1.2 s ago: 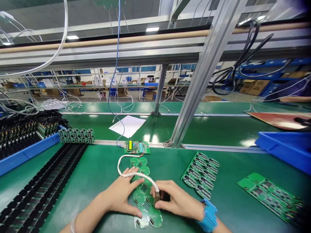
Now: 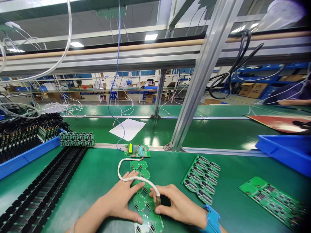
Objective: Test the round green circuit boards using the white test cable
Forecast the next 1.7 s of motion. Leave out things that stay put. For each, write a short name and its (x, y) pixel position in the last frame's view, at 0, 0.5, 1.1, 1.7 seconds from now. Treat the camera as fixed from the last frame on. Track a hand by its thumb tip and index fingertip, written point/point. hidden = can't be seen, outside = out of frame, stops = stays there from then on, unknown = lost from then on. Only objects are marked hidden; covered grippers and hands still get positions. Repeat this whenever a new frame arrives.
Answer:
white test cable with probe: (130, 179) (130, 178) (130, 178) (140, 171)
panel of round green circuit boards: hidden hidden (144, 198) (150, 214)
right hand: (154, 211)/(152, 203) (154, 211)/(152, 203) (153, 212)/(153, 204) (159, 175)/(159, 173)

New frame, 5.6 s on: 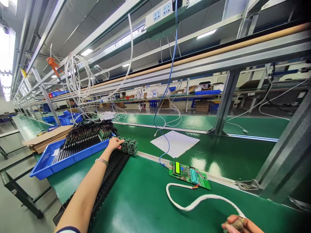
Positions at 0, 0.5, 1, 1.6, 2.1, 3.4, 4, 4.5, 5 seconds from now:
white test cable with probe: hidden hidden (192, 200) (208, 200) (227, 205) (217, 223) (205, 210) (193, 204) (186, 205)
left hand: (123, 141)/(122, 142) (123, 140)/(120, 140) (136, 136)/(130, 135) outside outside outside/(173, 231) outside outside outside

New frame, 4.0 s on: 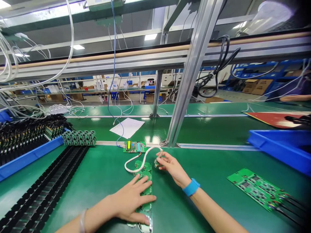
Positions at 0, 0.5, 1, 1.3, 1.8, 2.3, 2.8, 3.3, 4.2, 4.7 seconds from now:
white test cable with probe: (141, 167) (136, 167) (133, 170) (131, 170) stops
panel of round green circuit boards: (142, 196) (142, 192) (151, 192) (150, 189) (148, 187) (148, 184) stops
left hand: (153, 232)/(159, 199) (144, 225)/(154, 188) outside/(158, 189) outside/(156, 190) (153, 232)/(155, 190) (151, 217)/(153, 188) (152, 217)/(149, 186) (151, 216)/(146, 187) (151, 216)/(145, 190) (151, 215)/(145, 190)
right hand: (156, 158)/(157, 156) (149, 154)/(150, 153) (146, 157)/(146, 155) (145, 157)/(145, 156) stops

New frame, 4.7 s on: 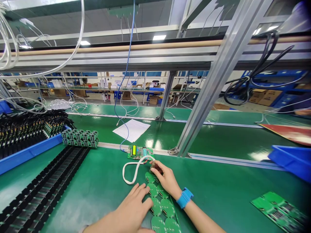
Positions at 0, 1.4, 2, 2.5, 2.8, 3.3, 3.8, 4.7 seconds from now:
left hand: outside/(152, 208) outside/(153, 207) outside/(154, 201) outside/(155, 201) outside/(156, 200) outside/(155, 200) outside/(155, 195) outside/(153, 193)
right hand: (152, 168)/(149, 165) (152, 179)/(154, 181) (153, 179)/(152, 179) stops

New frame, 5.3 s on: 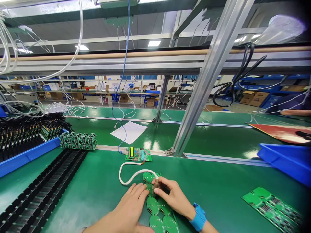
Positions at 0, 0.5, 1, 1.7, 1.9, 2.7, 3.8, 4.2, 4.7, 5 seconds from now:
right hand: (153, 188)/(153, 189) (153, 193)/(155, 194) (152, 192)/(155, 195) (150, 186)/(151, 188) (151, 187)/(151, 188) (151, 186)/(150, 187) (150, 186)/(150, 187) (155, 196)/(154, 195) (155, 200)/(155, 200) (154, 200)/(155, 203)

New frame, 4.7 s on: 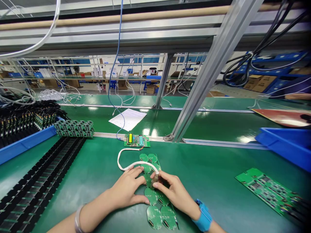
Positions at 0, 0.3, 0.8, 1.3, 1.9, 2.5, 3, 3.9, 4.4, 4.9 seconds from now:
panel of round green circuit boards: (155, 189) (155, 189) (155, 190) (155, 188) (152, 178) (151, 175) (152, 176) (153, 179) stops
left hand: (151, 208)/(147, 184) (150, 208)/(147, 184) (151, 209)/(147, 185) (150, 209)/(146, 184) (144, 187)/(144, 175) (142, 182)/(143, 171) (143, 183)/(144, 172) (146, 195)/(144, 177) (148, 196)/(146, 177) (149, 195)/(147, 179)
right hand: (152, 181)/(151, 182) (151, 182)/(152, 184) (151, 183)/(152, 186) (151, 183)/(151, 185) (148, 177)/(148, 175) (147, 175)/(147, 170) (146, 173)/(145, 169) (149, 176)/(148, 177) (152, 176)/(151, 174) (154, 190)/(154, 189)

